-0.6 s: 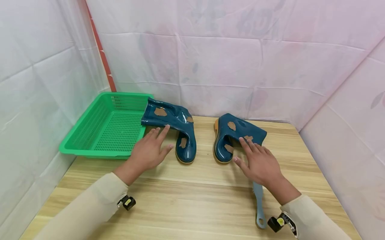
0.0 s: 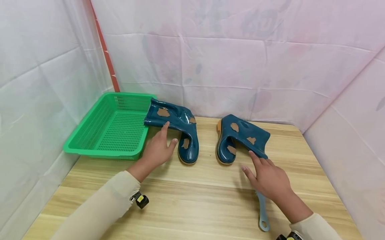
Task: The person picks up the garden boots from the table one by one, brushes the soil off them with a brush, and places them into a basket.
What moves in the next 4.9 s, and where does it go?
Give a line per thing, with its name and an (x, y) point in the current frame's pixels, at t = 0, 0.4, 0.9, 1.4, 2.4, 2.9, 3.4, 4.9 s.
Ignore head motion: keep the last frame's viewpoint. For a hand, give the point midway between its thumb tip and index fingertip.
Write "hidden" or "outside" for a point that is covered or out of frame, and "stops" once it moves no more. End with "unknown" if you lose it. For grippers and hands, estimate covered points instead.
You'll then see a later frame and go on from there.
dark teal rubber boot: (179, 125) (179, 125) (179, 125) (179, 125) (179, 125) (178, 125) (179, 124) (191, 138)
light blue brush: (262, 204) (262, 204) (262, 204) (262, 204) (262, 200) (262, 200) (262, 197) (259, 190)
left hand: (174, 130) (173, 128) (172, 124) (171, 121) (171, 120) (169, 118) (168, 118) (190, 131)
right hand: (251, 161) (259, 165) (267, 172) (267, 183) (265, 201) (265, 197) (266, 196) (262, 192)

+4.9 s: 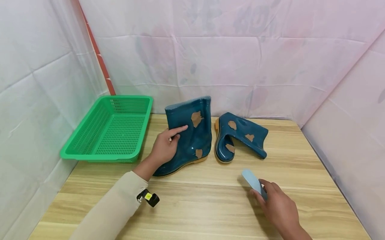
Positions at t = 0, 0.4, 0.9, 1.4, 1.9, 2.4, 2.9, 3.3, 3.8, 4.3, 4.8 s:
dark teal rubber boot: (189, 139) (195, 146) (193, 147) stops
light blue brush: (258, 187) (255, 185) (246, 180) (236, 178) (235, 179) (226, 177) (215, 178) (213, 184) (212, 185) (212, 184) (213, 179)
left hand: (187, 131) (192, 141) (193, 143) (192, 145) (188, 143) stops
right hand: (262, 189) (257, 186) (248, 182) (238, 180) (237, 179) (229, 179) (219, 180) (217, 185) (216, 187) (216, 186) (217, 182)

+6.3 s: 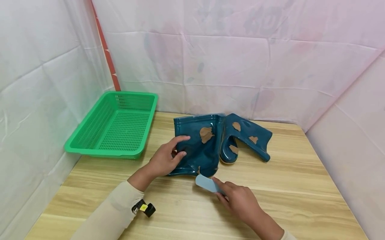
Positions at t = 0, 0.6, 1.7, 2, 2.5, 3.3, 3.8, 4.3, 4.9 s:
light blue brush: (215, 187) (213, 187) (213, 175) (212, 189) (212, 193) (217, 167) (217, 153) (219, 148) (219, 148)
right hand: (218, 190) (216, 190) (216, 179) (215, 190) (215, 192) (222, 169) (222, 154) (223, 151) (224, 152)

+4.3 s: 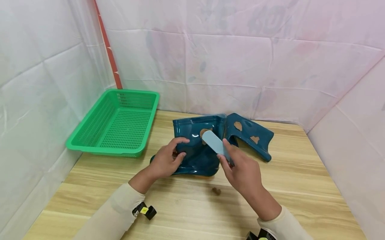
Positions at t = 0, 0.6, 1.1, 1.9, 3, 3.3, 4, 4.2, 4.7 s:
light blue brush: (220, 148) (220, 147) (217, 156) (218, 150) (218, 153) (216, 153) (212, 154) (221, 151) (218, 156)

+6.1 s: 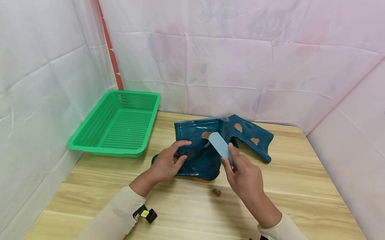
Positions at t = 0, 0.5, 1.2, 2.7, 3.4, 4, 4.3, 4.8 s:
light blue brush: (225, 151) (212, 162) (221, 146) (224, 146) (220, 145) (224, 143) (220, 151) (221, 145)
right hand: (230, 154) (217, 163) (226, 150) (227, 148) (225, 147) (229, 146) (226, 153) (226, 148)

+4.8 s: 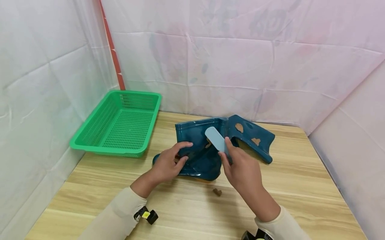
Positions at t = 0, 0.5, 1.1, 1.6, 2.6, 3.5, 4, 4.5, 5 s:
dark teal rubber boot: (196, 151) (196, 151) (195, 150) (195, 150) (196, 149) (197, 149) (190, 143) (186, 141) (185, 142)
light blue brush: (222, 145) (225, 148) (223, 157) (223, 156) (205, 181) (213, 188) (226, 184) stops
left hand: (193, 153) (193, 152) (193, 152) (193, 152) (193, 151) (193, 150) (187, 140) (184, 135) (175, 132)
right hand: (227, 148) (230, 152) (229, 160) (228, 157) (207, 183) (216, 191) (228, 186) (230, 187) (231, 189)

